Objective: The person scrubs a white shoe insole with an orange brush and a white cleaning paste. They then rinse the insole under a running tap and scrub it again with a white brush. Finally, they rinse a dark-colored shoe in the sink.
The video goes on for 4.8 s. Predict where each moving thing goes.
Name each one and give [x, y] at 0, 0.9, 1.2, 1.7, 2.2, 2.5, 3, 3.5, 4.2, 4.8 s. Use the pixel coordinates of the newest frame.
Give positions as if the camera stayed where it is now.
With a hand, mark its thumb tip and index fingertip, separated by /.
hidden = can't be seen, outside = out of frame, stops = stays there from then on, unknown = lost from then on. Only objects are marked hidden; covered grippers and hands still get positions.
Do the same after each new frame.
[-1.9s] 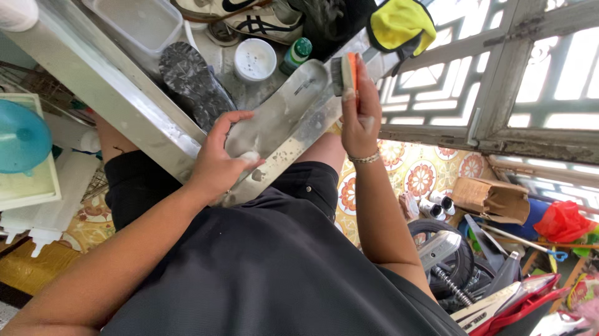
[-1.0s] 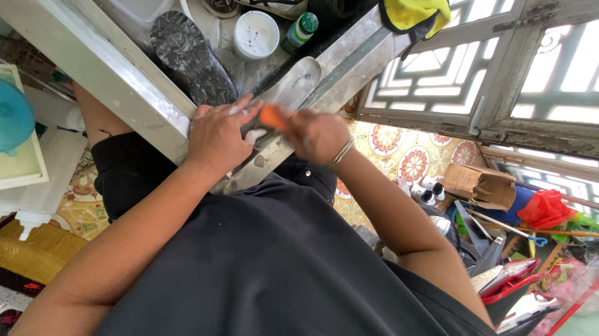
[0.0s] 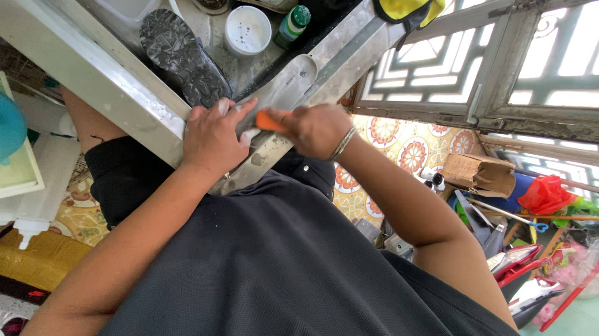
orange scrub brush: [272, 121] [273, 122] [267, 126] [302, 89] [281, 115] [273, 111] [327, 56] [270, 112] [262, 121] [254, 130]
left hand: [246, 135]/[255, 98] [247, 134]/[258, 98] [246, 138]/[256, 100] [245, 142]/[258, 103] [249, 143]/[260, 124] [252, 141]/[265, 125] [255, 141]/[266, 122] [252, 143]/[266, 125] [253, 132]/[251, 94] [256, 148]/[261, 107]
right hand: [282, 135]/[271, 113] [288, 140]/[275, 109] [282, 142]/[273, 115] [301, 104]/[300, 70] [294, 129]/[282, 99] [288, 130]/[276, 100] [327, 69]/[335, 39] [282, 125]/[278, 94] [265, 133]/[269, 99] [267, 142]/[267, 108]

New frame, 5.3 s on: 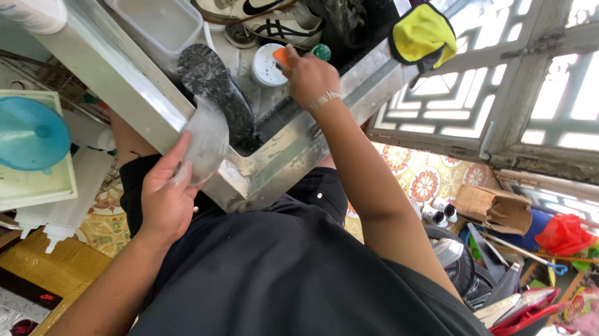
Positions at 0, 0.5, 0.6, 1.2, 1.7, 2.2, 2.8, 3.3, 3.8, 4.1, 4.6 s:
white shoe insole: [206, 138] [223, 154] [233, 156] [242, 124] [240, 124] [242, 123] [245, 126] [249, 128] [248, 130] stops
orange scrub brush: [283, 58] [275, 61] [282, 52] [250, 147] [258, 141] [267, 135] [258, 152] [268, 130] [267, 131] [274, 127] [265, 140]
left hand: [188, 165]/[190, 136] [216, 198]/[229, 175] [222, 199]/[241, 172] [249, 155]/[245, 110] [247, 156]/[244, 112] [246, 154]/[243, 112] [247, 152]/[246, 112] [249, 159]/[253, 118] [246, 163]/[254, 121] stops
right hand: [287, 71]/[290, 47] [273, 69]/[285, 66] [284, 61]/[289, 47] [260, 155]/[252, 128] [267, 152]/[260, 122] [274, 151]/[264, 120] [269, 160]/[260, 131] [270, 148]/[264, 117] [273, 147]/[263, 116] [273, 145]/[266, 116] [273, 153]/[262, 125]

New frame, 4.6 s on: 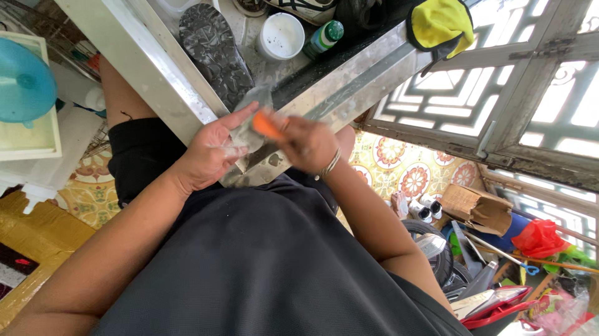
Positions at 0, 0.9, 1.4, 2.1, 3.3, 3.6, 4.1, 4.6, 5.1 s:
white shoe insole: [248, 118] [248, 117] [251, 107] [247, 112] [249, 112] [248, 92] [283, 105] [211, 89] [197, 106]
orange scrub brush: [268, 126] [268, 116] [254, 131] [268, 111] [244, 147] [308, 77] [332, 87] [301, 35] [283, 42]
left hand: [243, 152]/[259, 106] [250, 151]/[251, 106] [242, 154]/[249, 99] [241, 156]/[249, 102] [251, 146]/[245, 96] [256, 147]/[236, 78] [266, 144]/[267, 95] [189, 77]/[182, 73] [174, 137]/[167, 107]
right hand: [273, 141]/[266, 110] [270, 141]/[263, 107] [261, 145]/[254, 113] [270, 130]/[267, 97] [259, 152]/[251, 124] [302, 92]/[314, 64] [295, 101]/[319, 62] [296, 39]/[307, 15] [286, 48]/[294, 38]

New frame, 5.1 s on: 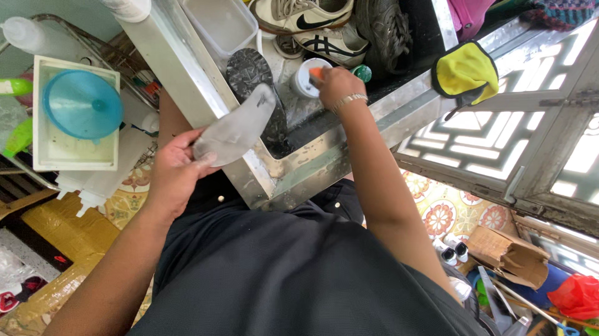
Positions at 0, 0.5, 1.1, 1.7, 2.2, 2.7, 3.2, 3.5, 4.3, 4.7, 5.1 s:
white shoe insole: [236, 129] [264, 138] [276, 160] [282, 147] [280, 156] [283, 160] [287, 161] [286, 159] [288, 161] [281, 164] [267, 171]
orange scrub brush: [316, 76] [285, 145] [292, 152] [281, 168] [295, 156] [303, 151] [308, 149] [306, 149] [307, 154] [296, 168] [274, 187]
left hand: [213, 155]/[210, 128] [268, 160]/[276, 138] [281, 166]/[297, 148] [280, 176]/[298, 149] [279, 168]/[293, 149] [275, 170]/[289, 150] [275, 171]/[289, 149] [275, 169]/[287, 148] [274, 171]/[290, 148] [277, 173]/[291, 151] [269, 182]/[287, 156]
right hand: [319, 81]/[326, 72] [285, 153]/[289, 136] [309, 132]/[314, 136] [309, 145]/[310, 141] [312, 137]/[319, 144] [316, 135]/[321, 141] [319, 136]/[319, 139] [317, 133]/[322, 138] [317, 142]/[322, 147] [316, 147]/[321, 155] [299, 169]/[301, 166]

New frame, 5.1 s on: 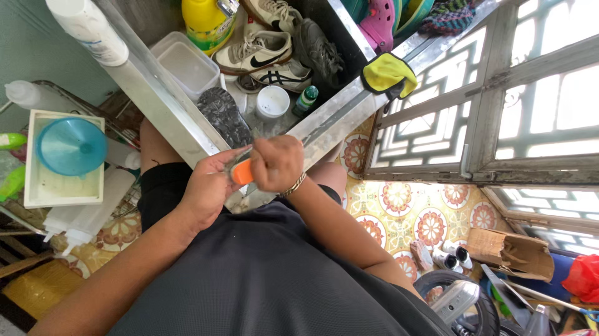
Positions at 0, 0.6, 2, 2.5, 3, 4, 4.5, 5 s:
white shoe insole: [238, 162] [235, 172] [232, 164] [224, 148] [226, 155] [236, 166] [242, 161] [246, 145]
orange scrub brush: [243, 172] [247, 173] [242, 168] [288, 94] [278, 100] [248, 154] [254, 156] [242, 166]
left hand: [240, 171]/[254, 149] [242, 174]/[252, 152] [241, 166]/[251, 145] [189, 177]/[194, 159] [202, 187]/[196, 170] [223, 182]/[224, 163] [242, 178]/[246, 155] [236, 185]/[241, 149]
right hand: [262, 153]/[264, 151] [265, 151]/[269, 154] [264, 142]/[266, 145] [286, 97]/[295, 84] [283, 106]/[287, 100] [253, 165]/[252, 141] [255, 165]/[253, 143] [251, 173]/[247, 149]

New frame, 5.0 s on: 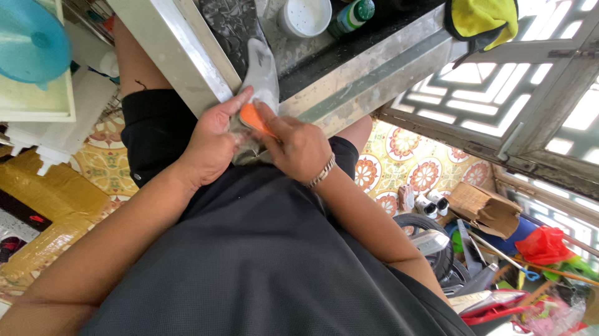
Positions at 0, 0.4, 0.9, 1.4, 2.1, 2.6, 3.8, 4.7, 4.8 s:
white shoe insole: [261, 89] [248, 87] [238, 79] [240, 75] [235, 89] [237, 84] [239, 79] [242, 92] [243, 79]
orange scrub brush: [255, 119] [263, 100] [249, 97] [223, 113] [242, 81] [241, 86] [254, 85] [237, 92] [230, 107]
left hand: [244, 140]/[254, 92] [239, 138]/[242, 92] [231, 131]/[229, 80] [233, 132]/[225, 75] [230, 132]/[222, 68] [232, 136]/[227, 74] [231, 127]/[230, 77] [228, 136]/[232, 79] [229, 131]/[234, 80]
right hand: [265, 130]/[265, 97] [260, 120]/[262, 84] [248, 115]/[246, 81] [239, 123]/[228, 93] [249, 106]/[240, 69] [244, 108]/[237, 70] [249, 107]/[249, 69] [249, 105]/[239, 69] [244, 121]/[229, 89]

